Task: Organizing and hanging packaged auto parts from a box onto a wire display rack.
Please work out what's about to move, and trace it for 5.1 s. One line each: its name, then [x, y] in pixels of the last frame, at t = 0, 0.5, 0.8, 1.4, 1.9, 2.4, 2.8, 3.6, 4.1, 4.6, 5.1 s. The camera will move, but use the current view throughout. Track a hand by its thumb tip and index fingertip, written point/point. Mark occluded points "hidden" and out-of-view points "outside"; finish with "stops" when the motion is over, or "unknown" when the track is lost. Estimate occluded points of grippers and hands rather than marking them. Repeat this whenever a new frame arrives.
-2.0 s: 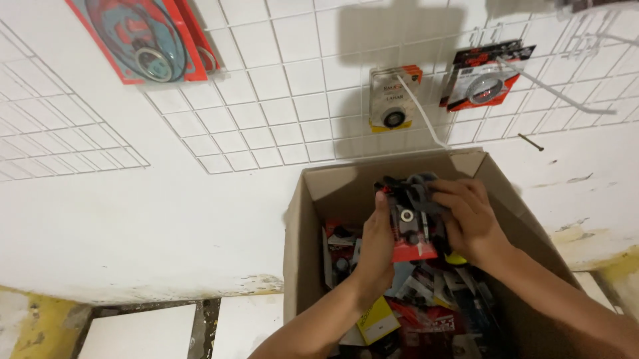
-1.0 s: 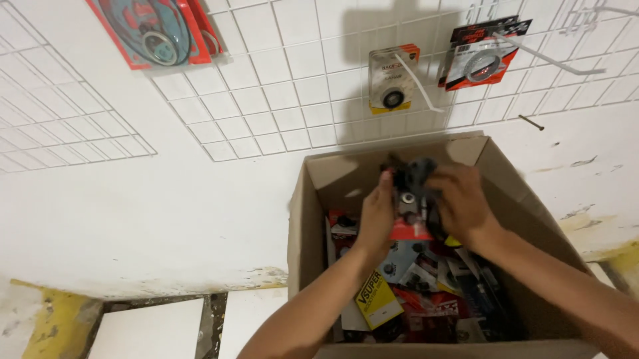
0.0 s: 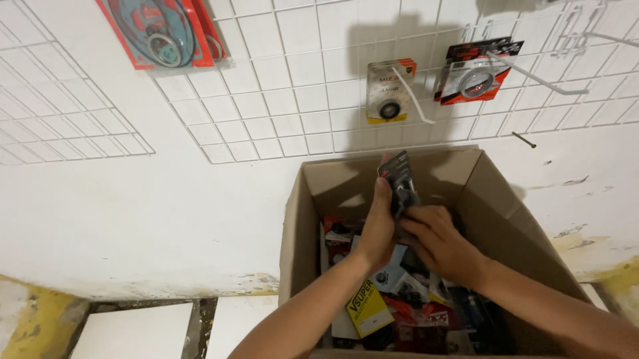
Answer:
black and red seal kit pack: [399, 184] [402, 203] [405, 200] [406, 206] [397, 196] [396, 190] [394, 194] [345, 185] [376, 84] outside outside
gray and yellow cleaning cloth: [407, 217] [418, 207] [394, 231] [426, 183] [449, 220] [389, 210] [383, 221] hidden hidden hidden hidden
left hand: [391, 150]/[390, 154] [384, 158]/[418, 166] [382, 171]/[407, 159] [378, 165]/[425, 182] [390, 172]/[383, 166] [364, 172]/[414, 184] [366, 169]/[403, 163] [313, 162]/[340, 142] [329, 83]/[312, 25] outside outside
right hand: [409, 235]/[398, 221] [431, 212]/[415, 208] [422, 240]/[393, 238] [438, 186]/[421, 183] [463, 162]/[434, 169] [385, 247]/[379, 213] [410, 245]/[376, 234] [403, 243]/[384, 216] [415, 131]/[416, 51] outside outside

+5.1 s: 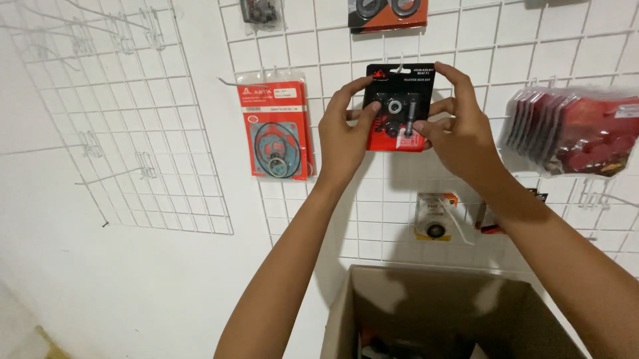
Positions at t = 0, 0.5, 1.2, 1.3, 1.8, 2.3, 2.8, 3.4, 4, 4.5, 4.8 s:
black and red seal kit pack: [398, 108] [392, 102] [390, 118] [390, 118] hidden hidden hidden hidden hidden hidden hidden
gray and yellow cleaning cloth: hidden hidden hidden hidden outside outside [480, 335] [457, 329] [445, 354] [468, 321] [449, 356]
dark blue light bulb blister pack: hidden hidden hidden hidden hidden hidden [441, 347] [443, 312] [444, 330] outside [456, 336]
left hand: [375, 109]/[371, 79] [373, 105]/[370, 79] [386, 175]/[383, 155] [408, 222]/[408, 200] outside/[426, 350] outside/[407, 358] [432, 333]/[431, 337] [415, 270]/[429, 303] [425, 305]/[449, 327] [443, 303]/[477, 325] [431, 308]/[462, 331]
right hand: [423, 129]/[439, 64] [425, 114]/[428, 68] [451, 148]/[468, 99] [462, 184]/[478, 133] outside outside [495, 336]/[481, 305] [480, 346]/[450, 326] outside/[447, 354] [484, 328]/[466, 328] outside

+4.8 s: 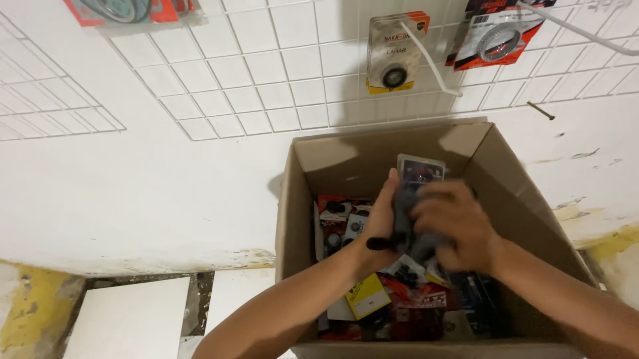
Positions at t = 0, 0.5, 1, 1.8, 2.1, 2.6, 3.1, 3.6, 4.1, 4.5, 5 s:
gray and yellow cleaning cloth: [411, 224] [431, 202] [443, 189] [465, 178] [449, 183] [450, 179] [435, 222] [440, 226] [440, 232] [433, 232] [405, 236]
dark blue light bulb blister pack: [417, 194] [423, 203] [428, 211] [420, 194] [424, 203] [424, 201] [398, 175] [400, 179] [399, 177] [408, 185] [387, 174]
left hand: [392, 171]/[424, 186] [400, 171]/[441, 179] [416, 163]/[455, 188] [397, 161]/[437, 159] [405, 167]/[443, 179] [402, 161]/[443, 172] [360, 140]/[416, 142] [361, 128]/[408, 145] [358, 147]/[397, 153] [372, 151]/[411, 162] [346, 141]/[399, 146]
right hand: [440, 229]/[417, 230] [455, 200]/[431, 206] [466, 201]/[447, 193] [487, 197]/[467, 183] [468, 203]/[455, 187] [469, 201]/[452, 182] [453, 236]/[435, 220] [452, 237]/[433, 222] [459, 259]/[437, 228] [452, 235]/[427, 226] [424, 242]/[405, 228]

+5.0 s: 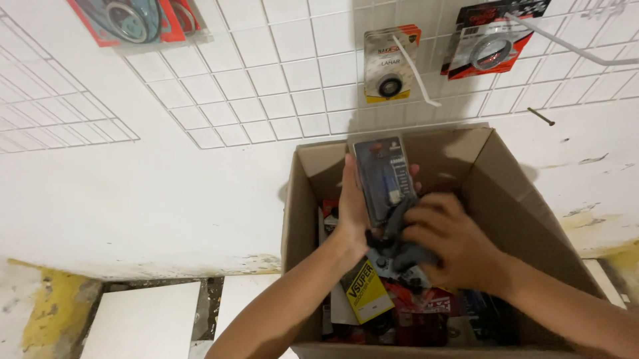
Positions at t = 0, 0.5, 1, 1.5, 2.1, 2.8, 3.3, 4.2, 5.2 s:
gray and yellow cleaning cloth: [401, 241] [405, 244] [400, 258] [404, 237] [427, 196] [409, 241] [416, 222] [446, 189] [409, 214]
dark blue light bulb blister pack: [384, 182] [399, 194] [407, 198] [408, 192] [417, 228] [418, 198] [417, 202] [411, 206] [396, 190]
left hand: [344, 149]/[396, 154] [371, 166]/[411, 187] [381, 168]/[423, 171] [378, 161]/[428, 168] [405, 183]/[435, 197] [409, 185]/[433, 171] [406, 167]/[437, 192] [392, 170]/[428, 160] [386, 152]/[408, 173]
right hand: [421, 247]/[402, 234] [404, 257]/[393, 262] [392, 282]/[388, 276] [424, 269]/[401, 241] [442, 220]/[427, 202] [422, 276]/[409, 251] [433, 238]/[417, 208] [463, 211]/[451, 198] [416, 219]/[407, 192]

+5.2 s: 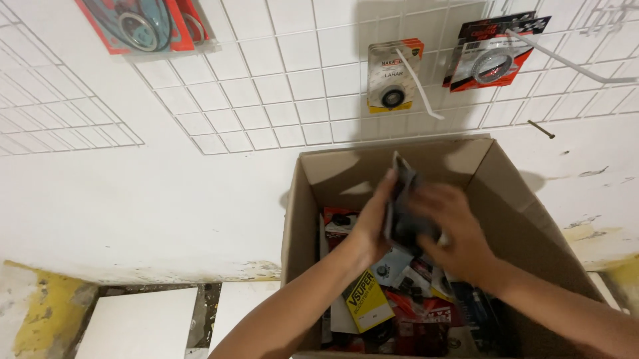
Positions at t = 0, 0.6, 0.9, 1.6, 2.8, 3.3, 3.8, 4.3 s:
gray and yellow cleaning cloth: [411, 221] [384, 232] [390, 242] [424, 182] [421, 263] [425, 238] [415, 224] [423, 213]
dark blue light bulb blister pack: [398, 197] [409, 193] [412, 196] [409, 219] [408, 202] [421, 211] [411, 199] [415, 213]
left hand: [390, 160]/[410, 181] [383, 175]/[408, 189] [391, 178]/[417, 192] [398, 165]/[424, 187] [389, 174]/[418, 173] [411, 195]/[435, 211] [387, 176]/[419, 194] [405, 182]/[433, 202]
right hand: [418, 227]/[409, 200] [427, 250]/[393, 226] [420, 279]/[388, 246] [421, 199]/[414, 181] [441, 276]/[419, 264] [423, 231]/[437, 210] [407, 245]/[399, 209] [419, 217]/[434, 205]

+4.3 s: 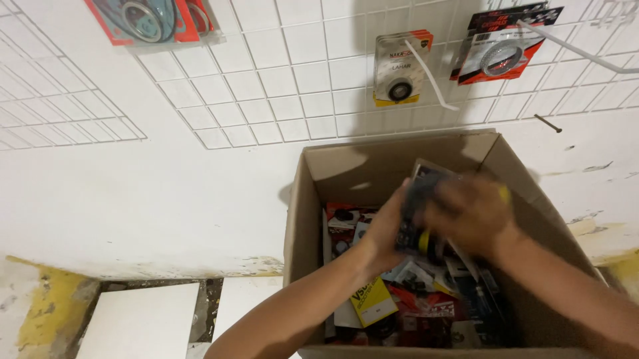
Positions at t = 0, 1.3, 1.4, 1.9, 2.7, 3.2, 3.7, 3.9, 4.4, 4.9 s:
gray and yellow cleaning cloth: [427, 207] [402, 248] [423, 206] [429, 193] [406, 219] [439, 211] [413, 227] [403, 216] [393, 208] [426, 170]
dark blue light bulb blister pack: [419, 207] [418, 196] [419, 200] [411, 216] [400, 179] [396, 194] [401, 169] [408, 169] [409, 178] [409, 210]
left hand: [410, 176]/[438, 196] [399, 174]/[417, 181] [408, 175]/[424, 182] [411, 177]/[430, 186] [362, 171]/[391, 180] [375, 168]/[407, 173] [389, 176]/[421, 189] [390, 176]/[421, 189] [384, 168]/[414, 182] [392, 165]/[421, 185]
right hand: [424, 212]/[439, 199] [402, 268]/[394, 257] [423, 215]/[430, 202] [423, 200]/[442, 185] [407, 254]/[398, 201] [459, 172]/[457, 161] [421, 227]/[408, 190] [390, 269]/[382, 213] [395, 246]/[384, 221] [417, 208]/[408, 171]

